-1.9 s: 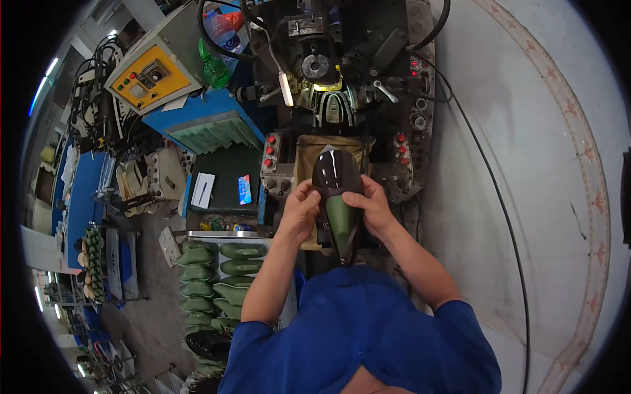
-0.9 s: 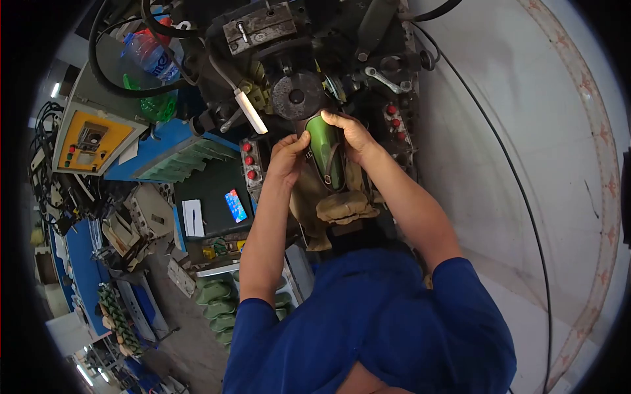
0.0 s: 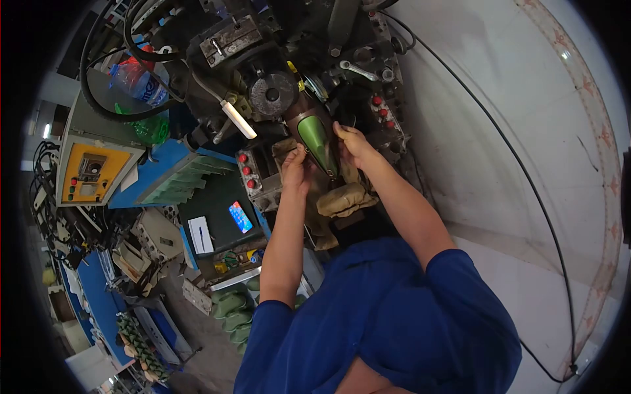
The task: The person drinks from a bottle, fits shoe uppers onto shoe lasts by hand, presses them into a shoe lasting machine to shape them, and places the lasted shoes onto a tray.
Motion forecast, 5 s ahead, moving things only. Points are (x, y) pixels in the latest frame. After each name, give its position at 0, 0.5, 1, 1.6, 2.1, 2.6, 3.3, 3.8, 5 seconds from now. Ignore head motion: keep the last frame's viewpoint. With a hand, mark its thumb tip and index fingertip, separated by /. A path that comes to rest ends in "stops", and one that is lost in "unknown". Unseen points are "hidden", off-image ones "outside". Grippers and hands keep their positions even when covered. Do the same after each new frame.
lasted shoe on green last: hidden hidden hidden hidden (342, 284) (346, 322) hidden hidden hidden
dark brown shoe upper: hidden hidden hidden hidden hidden hidden (307, 371) (307, 371) outside
left hand: (299, 145)/(304, 149) (297, 150)/(303, 152) (340, 188)/(334, 177) (326, 221)/(319, 213) (342, 309)/(341, 307) (351, 326)/(352, 325) (350, 328)/(348, 326) (326, 378)/(323, 387) outside
right hand: (333, 124)/(327, 130) (339, 131)/(337, 129) (428, 205)/(430, 201) (438, 226)/(440, 223) (431, 199)/(432, 200) (415, 217)/(417, 217) (363, 264)/(361, 256) (316, 350)/(307, 347) (319, 366)/(308, 379)

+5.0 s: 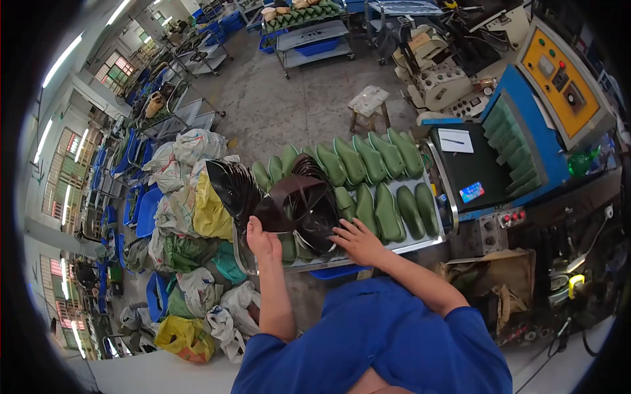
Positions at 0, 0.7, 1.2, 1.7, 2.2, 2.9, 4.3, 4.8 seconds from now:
dark brown shoe upper: (289, 202) (318, 225) (318, 247) (338, 246) (452, 286) (506, 320) (521, 345) (542, 336)
green shoe last: (387, 212) (387, 212) (387, 212) (395, 216) (488, 306) (487, 329) (489, 346) (517, 345)
left hand: (253, 214)/(259, 215) (248, 230)/(252, 222) (283, 233)/(287, 228) (315, 237)/(316, 223) (454, 282)/(458, 275) (517, 304)/(517, 301) (536, 336)/(536, 333) (546, 317)/(550, 306)
right hand: (349, 254)/(334, 237) (329, 267)/(319, 247) (380, 233)/(402, 224) (402, 227)/(398, 229) (465, 326)/(472, 319) (481, 356)/(484, 338) (492, 360)/(494, 351) (526, 346)/(533, 337)

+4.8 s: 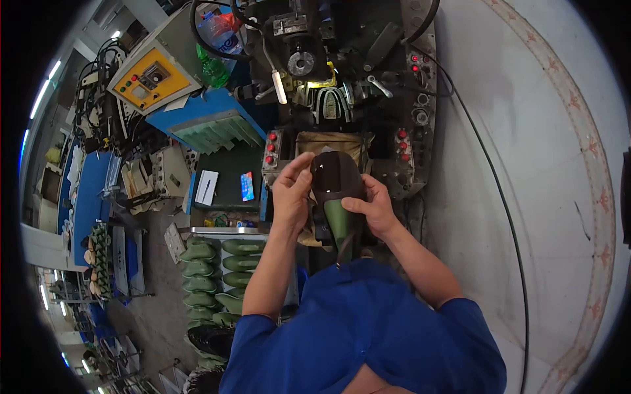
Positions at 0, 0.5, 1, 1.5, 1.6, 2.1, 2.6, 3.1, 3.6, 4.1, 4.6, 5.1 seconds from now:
dark brown shoe upper: hidden hidden hidden hidden hidden hidden hidden hidden (304, 271) (296, 304) hidden hidden
green shoe last: hidden hidden hidden hidden hidden hidden hidden hidden (311, 286) (302, 306) hidden hidden
dark brown shoe upper: (335, 175) (326, 117) (328, 99) (327, 102) (331, 103) (326, 111) (322, 105) stops
green shoe last: (339, 218) (332, 155) (329, 130) stops
left hand: (310, 169)/(307, 154) (319, 147)/(322, 147) (318, 123)/(318, 124) (315, 123)/(324, 127) (317, 128)/(327, 131) (318, 130)/(321, 136) (316, 200)/(316, 197) (313, 229)/(311, 220) (307, 302)/(311, 301) (292, 311)/(294, 310) (313, 300)/(313, 298) (245, 353)/(231, 355)
right hand: (344, 204)/(344, 182) (338, 132)/(336, 135) (337, 107)/(334, 113) (344, 113)/(334, 123) (350, 123)/(339, 129) (351, 133)/(345, 135) (410, 210)/(413, 209) (409, 259)/(406, 258) (410, 238)/(410, 242) (399, 254)/(398, 250) (371, 265)/(372, 259) (291, 287)/(289, 281)

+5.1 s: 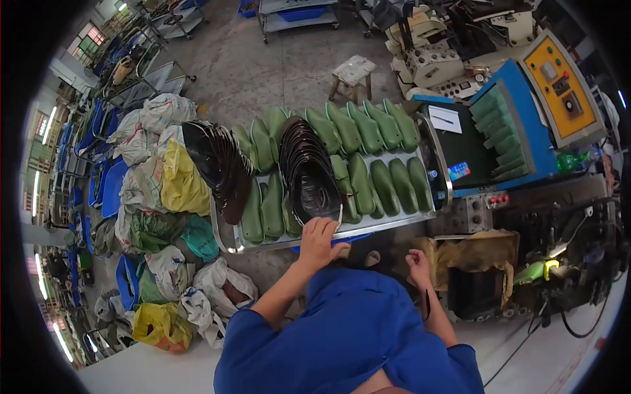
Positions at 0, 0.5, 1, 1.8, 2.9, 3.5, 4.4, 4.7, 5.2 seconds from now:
dark brown shoe upper: (317, 191) (314, 190) (298, 184) (340, 195) (276, 217) (401, 201) (498, 294) stops
green shoe last: hidden hidden hidden hidden (346, 188) (451, 244) (487, 311) (484, 307) (485, 306)
left hand: (346, 241)/(338, 223) (321, 214)/(319, 215) (278, 190)/(285, 192) (292, 223)/(294, 212) (242, 230)/(251, 231) (395, 195)/(394, 177) (513, 290)/(513, 287) (512, 287)/(512, 283) (513, 284)/(512, 280)
right hand: (408, 257)/(410, 252) (349, 237)/(337, 220) (339, 236)/(326, 212) (316, 243)/(315, 215) (349, 195)/(348, 201) (445, 273)/(441, 266) (480, 330)/(482, 315) (467, 324)/(476, 314) (473, 325)/(473, 321)

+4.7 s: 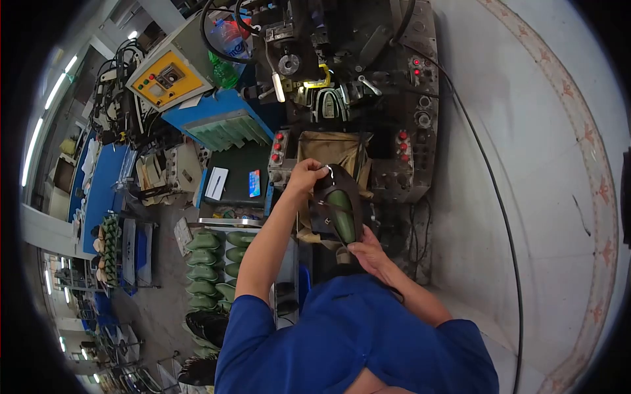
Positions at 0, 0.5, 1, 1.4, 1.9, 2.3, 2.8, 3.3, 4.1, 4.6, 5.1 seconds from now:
dark brown shoe upper: (337, 187) (336, 181) (334, 180) (329, 205) (323, 155) (319, 120) (320, 105) (320, 103) stops
green shoe last: (341, 214) (343, 210) (342, 213) (329, 237) (327, 198) (323, 155) (324, 132) stops
left hand: (327, 169)/(323, 169) (327, 164)/(324, 165) (325, 166)/(321, 166) (313, 195)/(310, 182) (313, 176)/(318, 167) (315, 144)/(319, 144) (316, 120)/(318, 123) (316, 118)/(320, 123) (319, 136)/(322, 138) (332, 191)/(330, 185) (310, 220)/(303, 217)
right hand: (350, 245)/(351, 223) (367, 226)/(359, 228) (363, 229)/(359, 230) (344, 229)/(339, 198) (334, 178)/(333, 167) (330, 132)/(329, 133) (332, 105)/(327, 111) (336, 105)/(327, 115) (349, 135)/(351, 136) (345, 152)/(355, 139) (318, 158)/(319, 147)

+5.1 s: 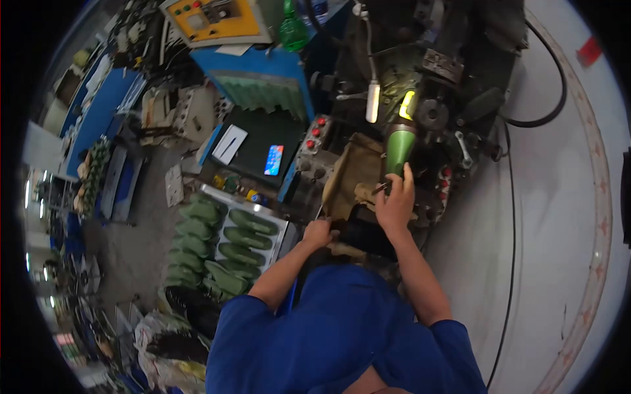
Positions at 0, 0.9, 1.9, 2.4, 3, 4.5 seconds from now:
dark brown shoe upper: hidden (209, 320) (209, 320) (206, 319) (202, 317) (188, 331)
green shoe last: (242, 254) (242, 254) (242, 254) (242, 254) (242, 254) (229, 276)
left hand: (336, 232)/(328, 225) (279, 277)/(282, 275) (244, 335)/(230, 335) (209, 336)/(209, 335) (186, 343)/(187, 342) (160, 353)/(158, 350)
right hand: (384, 186)/(391, 176) (374, 188)/(381, 183) (375, 192)/(383, 187) (301, 243)/(308, 234) (206, 313)/(204, 302) (224, 286)/(230, 287)

